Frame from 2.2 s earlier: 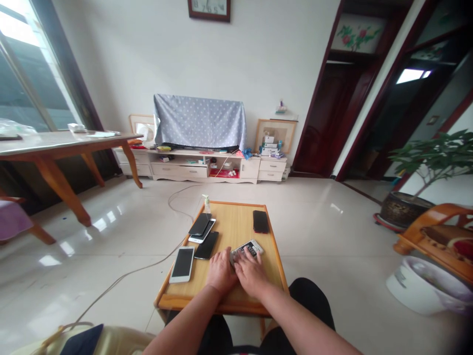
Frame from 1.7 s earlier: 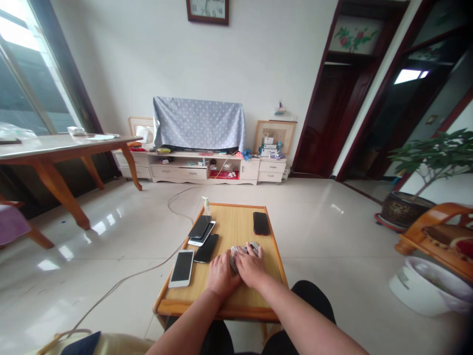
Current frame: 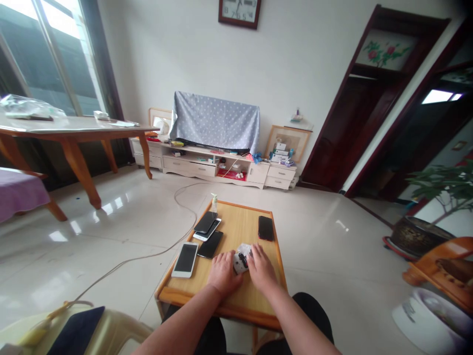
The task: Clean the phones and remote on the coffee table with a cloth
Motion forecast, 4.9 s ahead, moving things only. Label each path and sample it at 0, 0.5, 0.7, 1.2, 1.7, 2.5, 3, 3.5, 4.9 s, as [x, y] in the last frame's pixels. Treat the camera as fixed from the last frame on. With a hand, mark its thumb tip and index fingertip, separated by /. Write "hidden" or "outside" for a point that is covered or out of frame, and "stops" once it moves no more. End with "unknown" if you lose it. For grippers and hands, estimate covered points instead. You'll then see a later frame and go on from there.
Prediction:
white phone with exposed battery: [244, 258] [241, 259] [242, 255] [241, 258] [246, 251] [243, 237] [240, 239] [244, 228] [249, 213]
small white cleaning cloth: [246, 249] [243, 248] [235, 244] [241, 244] [239, 235] [236, 222] [243, 220] stops
left hand: [238, 274]/[237, 254] [236, 275]/[235, 256] [236, 271]/[234, 255] [235, 269]/[233, 253] [235, 266]/[234, 253] [236, 250]/[233, 240] [234, 255]/[232, 242] [239, 240]/[237, 231] [245, 221]/[242, 214]
right hand: [250, 257]/[251, 245] [248, 259]/[247, 254] [241, 257]/[239, 252] [248, 248]/[245, 249] unknown

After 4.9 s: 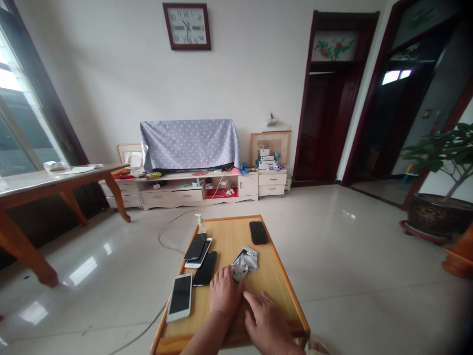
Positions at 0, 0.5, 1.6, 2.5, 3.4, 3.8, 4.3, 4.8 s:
small white cleaning cloth: [246, 261] [244, 264] [232, 269] [238, 262] [254, 255] [255, 256] [255, 257] [252, 254]
right hand: [252, 314]/[241, 295] [250, 264]/[250, 260] [239, 273]/[232, 266] [241, 267]/[238, 261] [255, 265]/[251, 258] [256, 267]/[252, 261] [255, 267]/[251, 261] [250, 263]/[247, 258]

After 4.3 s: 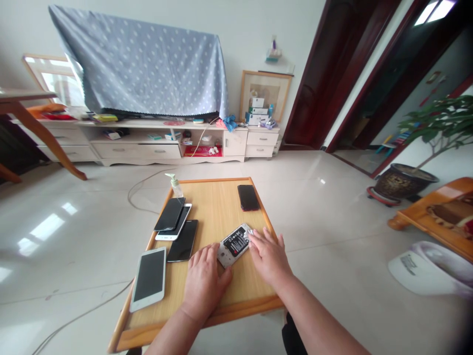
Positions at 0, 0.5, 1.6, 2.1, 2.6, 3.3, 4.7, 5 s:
white phone with exposed battery: [235, 245] [234, 245] [234, 246] [236, 245] [234, 245] [235, 247] [234, 245] [228, 252]
small white cleaning cloth: [249, 234] [245, 230] [231, 244] [223, 255] [240, 241] [252, 235] [251, 241] [245, 247]
left hand: [224, 267]/[221, 248] [224, 266]/[220, 246] [222, 267]/[215, 240] [224, 266]/[216, 241] [223, 266]/[218, 243] [221, 268]/[219, 246] [219, 258]/[208, 233] [212, 254]/[210, 243]
right hand: [250, 248]/[244, 239] [243, 243]/[238, 235] [234, 258]/[227, 249] [234, 262]/[225, 256] [242, 252]/[235, 243] [252, 236]/[255, 227] [256, 230]/[253, 235] [251, 236]/[249, 240]

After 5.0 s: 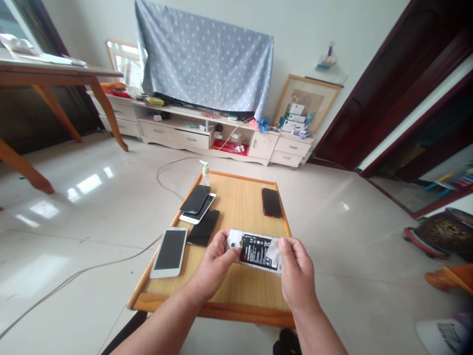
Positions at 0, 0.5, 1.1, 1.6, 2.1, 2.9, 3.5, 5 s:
white phone with exposed battery: [256, 250] [252, 255] [251, 255] [250, 256] [250, 255] [256, 248] [234, 251] [249, 273]
small white cleaning cloth: [274, 250] [270, 257] [269, 258] [268, 258] [268, 255] [265, 257] [248, 263] [260, 249]
left hand: [242, 248]/[239, 236] [239, 245]/[236, 240] [236, 243]/[234, 242] [237, 242]/[235, 243] [236, 241]/[232, 248] [235, 240]/[244, 238] [230, 236]/[237, 238] [253, 259]/[255, 247]
right hand: [285, 242]/[278, 245] [281, 248]/[276, 249] [279, 249]/[275, 250] [279, 249]/[274, 250] [278, 249]/[273, 250] [266, 264]/[265, 249] [259, 257]/[253, 249] [262, 232]/[258, 236]

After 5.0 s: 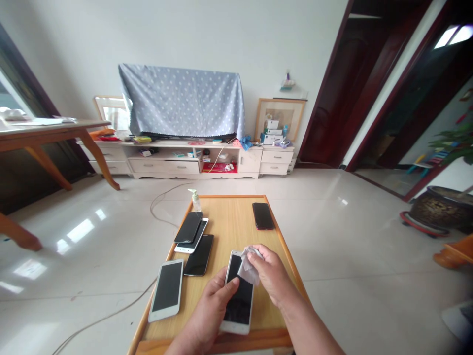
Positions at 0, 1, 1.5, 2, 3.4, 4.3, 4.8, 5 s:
white phone with exposed battery: [239, 293] [229, 274] [238, 288] [240, 274] [241, 269] [241, 266] [242, 263] [236, 272]
small white cleaning cloth: [249, 266] [225, 276] [246, 261] [256, 257] [253, 254] [235, 266] [234, 260] [243, 248]
left hand: [241, 278]/[244, 266] [219, 256]/[235, 260] [232, 262]/[246, 269] [248, 286]/[231, 257] [242, 292]/[234, 258] [228, 290]/[225, 265] [228, 290]/[226, 266] [233, 293]/[226, 265]
right hand: [247, 250]/[247, 254] [228, 283]/[223, 282] [250, 258]/[248, 251] [256, 251]/[255, 252] [259, 254]/[256, 252] [236, 280]/[231, 265] [234, 276]/[225, 263] [240, 264]/[235, 250]

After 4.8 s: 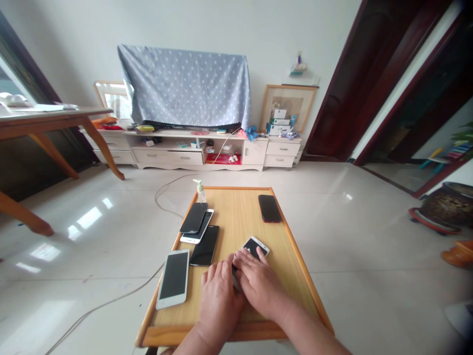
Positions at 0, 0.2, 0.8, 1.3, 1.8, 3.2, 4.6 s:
white phone with exposed battery: [251, 256] [244, 265] [245, 262] [248, 262] stops
small white cleaning cloth: [242, 252] [251, 241] [250, 250] [263, 248] [260, 252] [240, 252] [255, 260]
right hand: [242, 269]/[233, 255] [248, 257]/[243, 243] [246, 268]/[239, 253] [258, 266]/[254, 251] [255, 271]/[250, 256] [242, 264]/[235, 251] [255, 278]/[246, 265]

